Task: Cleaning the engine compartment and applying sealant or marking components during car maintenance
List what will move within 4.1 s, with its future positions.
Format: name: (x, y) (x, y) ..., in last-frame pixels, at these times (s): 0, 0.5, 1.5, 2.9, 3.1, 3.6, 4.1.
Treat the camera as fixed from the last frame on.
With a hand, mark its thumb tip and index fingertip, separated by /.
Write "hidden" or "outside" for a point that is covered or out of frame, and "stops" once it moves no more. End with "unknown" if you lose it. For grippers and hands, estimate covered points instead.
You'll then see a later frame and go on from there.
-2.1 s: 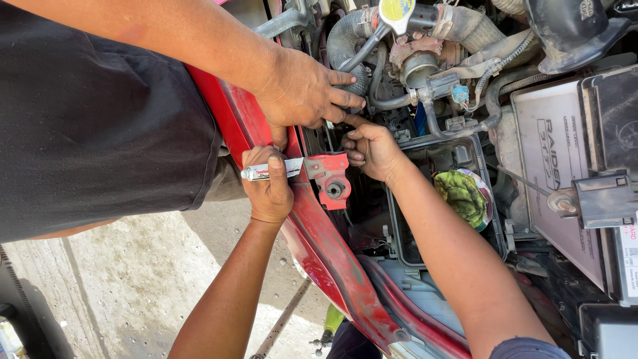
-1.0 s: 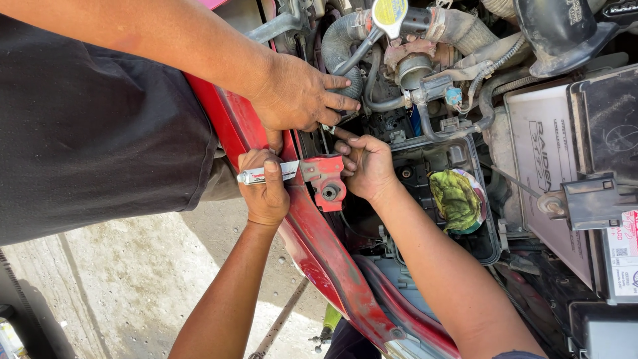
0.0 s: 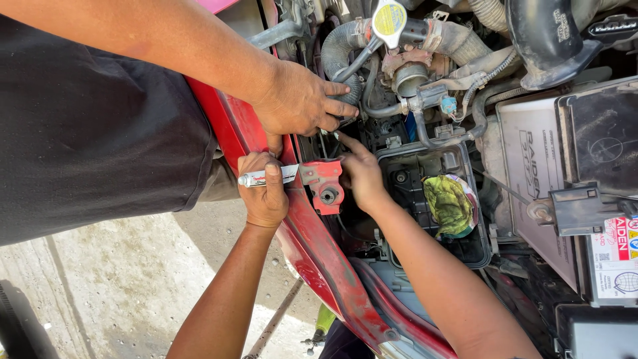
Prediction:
small silver-white sealant tube: (263, 177) (262, 178) (265, 177) (297, 179) (295, 178) (296, 176) (273, 184)
left hand: (271, 164)/(278, 179) (270, 164)/(279, 178) (277, 162)/(279, 176) (297, 165)/(294, 164) (297, 164)/(293, 164) (299, 164)/(296, 162) (289, 166)/(287, 170)
right hand: (345, 159)/(338, 136) (345, 162)/(325, 135) (370, 165)/(360, 138) (298, 220)/(272, 187) (301, 226)/(273, 194) (303, 243)/(281, 212) (369, 162)/(359, 151)

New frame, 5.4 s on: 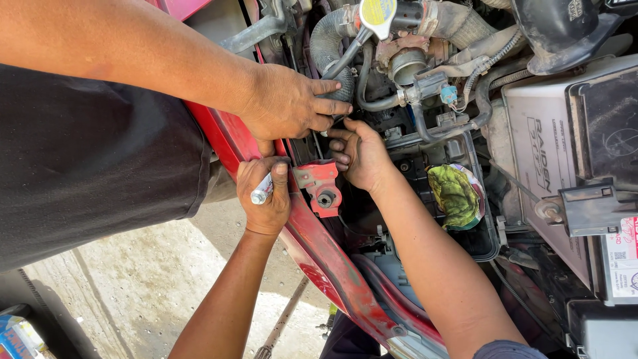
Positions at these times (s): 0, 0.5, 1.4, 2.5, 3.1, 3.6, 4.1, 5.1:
right hand: (346, 121)/(325, 130) (351, 118)/(328, 131) (335, 174)/(323, 137) (337, 161)/(331, 134) (347, 129)/(321, 135) (351, 130)/(327, 133) (354, 131)/(329, 137) (353, 125)/(323, 134)

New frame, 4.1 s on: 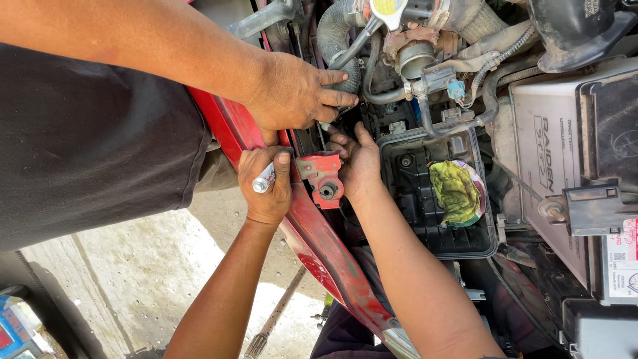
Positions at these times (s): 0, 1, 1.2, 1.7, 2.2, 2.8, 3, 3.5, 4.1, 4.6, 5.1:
small silver-white sealant tube: (265, 177) (266, 175) (266, 176) (265, 175) (265, 177) (264, 176) (264, 177) (264, 178) (264, 176) (263, 174) (277, 173)
right hand: (359, 121)/(333, 127) (358, 115)/(328, 123) (355, 116)/(327, 122) (352, 112)/(327, 119) (352, 98)/(328, 112) (351, 92)/(335, 111) (350, 90)/(336, 109) (333, 104)/(334, 117) (338, 106)/(347, 122) (352, 110)/(343, 116) (291, 224)/(274, 191)

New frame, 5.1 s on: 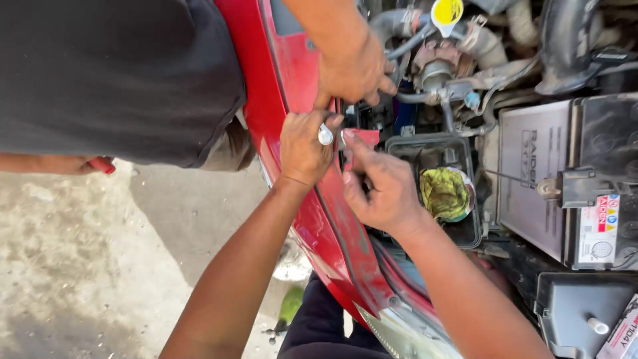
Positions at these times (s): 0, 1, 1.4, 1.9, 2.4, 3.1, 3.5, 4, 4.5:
small silver-white sealant tube: (325, 135) (323, 134) (314, 135) stops
right hand: (349, 172)/(346, 135) (394, 156)/(385, 134) (374, 113)/(365, 113) (376, 101)/(354, 106) (378, 96)/(354, 107) (372, 91)/(356, 107) (364, 111)/(348, 119) (349, 123)/(347, 108) (360, 121)/(353, 109)

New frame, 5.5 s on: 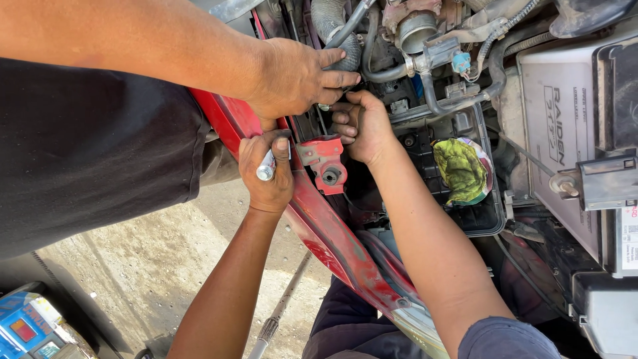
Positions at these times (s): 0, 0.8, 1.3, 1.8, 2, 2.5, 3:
right hand: (349, 96)/(334, 105) (350, 99)/(330, 107) (356, 99)/(331, 109) (341, 133)/(332, 104) (336, 122)/(330, 92) (332, 93)/(332, 86) (339, 97)/(326, 80)

